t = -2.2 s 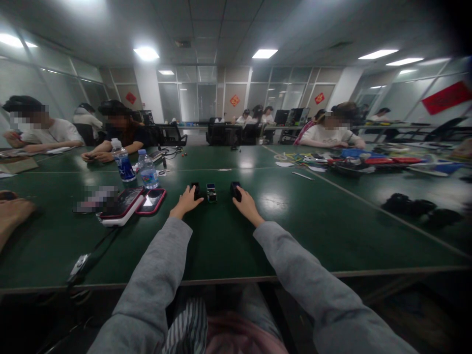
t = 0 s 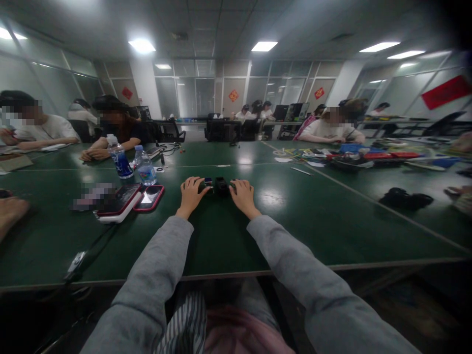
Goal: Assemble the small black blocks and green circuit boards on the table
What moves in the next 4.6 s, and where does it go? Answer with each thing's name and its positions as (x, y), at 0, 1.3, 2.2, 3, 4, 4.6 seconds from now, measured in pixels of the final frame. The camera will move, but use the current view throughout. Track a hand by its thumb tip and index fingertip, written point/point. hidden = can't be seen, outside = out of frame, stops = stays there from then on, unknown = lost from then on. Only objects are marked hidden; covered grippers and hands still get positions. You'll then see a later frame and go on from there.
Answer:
left hand: (206, 187)/(204, 180) (198, 185)/(196, 184) (208, 193)/(211, 187) (205, 189)/(203, 182) (206, 186)/(201, 178) (198, 185)/(196, 179)
right hand: (231, 188)/(231, 182) (235, 192)/(235, 182) (225, 198)/(221, 185) (233, 192)/(232, 184) (228, 194)/(227, 181) (236, 191)/(234, 183)

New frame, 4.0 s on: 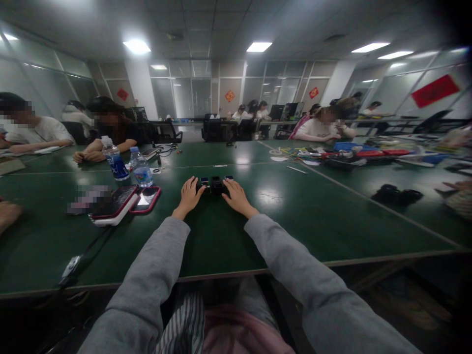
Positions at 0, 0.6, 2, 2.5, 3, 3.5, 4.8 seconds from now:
left hand: (202, 187)/(198, 178) (194, 185)/(192, 180) (202, 194)/(197, 181) (207, 197)/(208, 186) (207, 196)/(208, 187) (207, 196)/(208, 187) (200, 188)/(196, 180)

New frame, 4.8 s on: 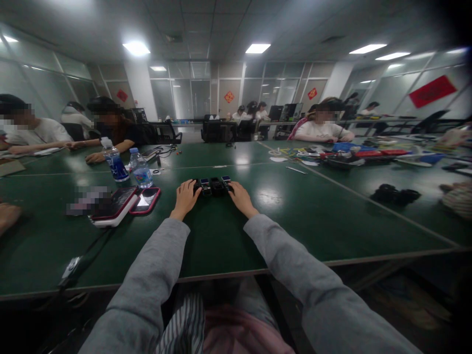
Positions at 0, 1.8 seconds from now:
green circuit board with small screen: (227, 184) (389, 233)
left hand: (200, 188)/(196, 181) (183, 195)/(179, 193)
right hand: (231, 191)/(228, 184) (323, 190)/(337, 178)

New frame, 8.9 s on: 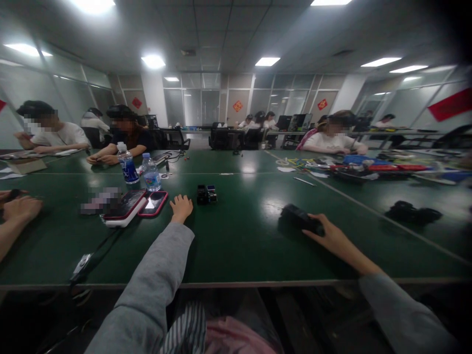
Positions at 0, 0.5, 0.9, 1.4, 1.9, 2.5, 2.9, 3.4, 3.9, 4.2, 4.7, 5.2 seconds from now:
black rectangular block casing: (202, 195) (202, 195) (202, 195) (202, 195) (202, 195) (202, 195) (202, 195) (203, 195) (213, 196) (233, 201) (298, 211) (375, 225)
black rectangular block casing: (301, 220) (206, 216) (206, 216) (206, 216) (206, 216) (206, 216) (206, 216) (206, 216) (206, 216) (206, 216) (212, 202) (211, 202)
green circuit board with small screen: (212, 194) (212, 194) (211, 194) (216, 194) (233, 191) (259, 198) (363, 227) stops
left hand: (190, 201)/(187, 199) (190, 201)/(187, 199) (190, 201)/(186, 200) (190, 202)/(187, 200) (193, 202)/(196, 199) (193, 202)/(195, 200) (193, 202)/(195, 199) (194, 202)/(198, 194) (197, 199)/(202, 192) (201, 210)/(207, 199) (205, 199)/(205, 194) (214, 213)/(213, 194)
right hand: (305, 230)/(309, 218) (218, 212)/(214, 208) (215, 206)/(213, 194) (218, 202)/(218, 198) (234, 198)/(235, 193) (263, 203)/(265, 196) (358, 230)/(360, 217) (276, 199)/(278, 187) (211, 205)/(213, 194) (235, 210)/(234, 199) (301, 218)/(303, 206) (370, 232)/(380, 221)

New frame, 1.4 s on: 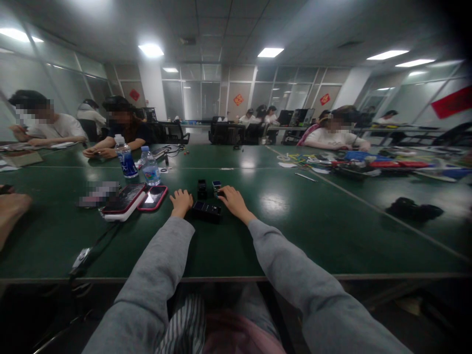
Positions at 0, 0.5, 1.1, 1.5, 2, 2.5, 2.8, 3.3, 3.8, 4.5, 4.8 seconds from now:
black rectangular block casing: (202, 189) (202, 189) (202, 189) (202, 189) (204, 189) (215, 190) (234, 195) (301, 206) (378, 221) (274, 194) (225, 191)
black rectangular block casing: (207, 211) (207, 211) (207, 211) (207, 211) (207, 211) (207, 211) (207, 210) (213, 197) (212, 196) stops
green circuit board with small screen: (218, 188) (234, 185) (262, 192) (367, 223) (368, 226) (368, 226) (368, 226) (368, 226) (368, 226) hidden hidden
left hand: (190, 196)/(187, 194) (193, 196)/(196, 193) (193, 196)/(196, 194) (194, 196)/(196, 193) (195, 196)/(199, 188) (197, 193)/(202, 186) (202, 205)/(208, 193) (206, 193)/(206, 188) (215, 207)/(214, 188) (218, 203)/(215, 187) (217, 201)/(214, 186)
right hand: (220, 196)/(220, 192) (236, 192)/(236, 187) (265, 198)/(268, 190) (361, 225)/(364, 212) (279, 193)/(282, 181) (212, 199)/(214, 188) (236, 204)/(236, 194) (305, 213)/(306, 201) (374, 227)/(384, 217) (271, 201)/(277, 191) (226, 199)/(229, 188)

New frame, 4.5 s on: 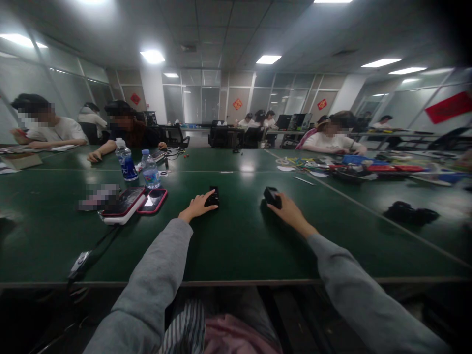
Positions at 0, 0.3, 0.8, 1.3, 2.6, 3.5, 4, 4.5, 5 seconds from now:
black rectangular block casing: (273, 198) (225, 194) (222, 194) (222, 195) (222, 193) stops
left hand: (218, 206)/(214, 191) (217, 205)/(214, 189) (218, 205)/(211, 187) (216, 206)/(211, 188) (217, 201)/(220, 193) (218, 198)/(218, 190) (212, 194)/(209, 187) (209, 194)/(209, 188) (205, 193)/(208, 188)
right hand: (270, 205)/(276, 195) (225, 202)/(228, 192) (223, 206)/(224, 192) (223, 205)/(222, 192) (223, 204)/(224, 191) (223, 205)/(224, 190) (223, 205)/(221, 192) (225, 203)/(221, 193) (228, 199)/(226, 192)

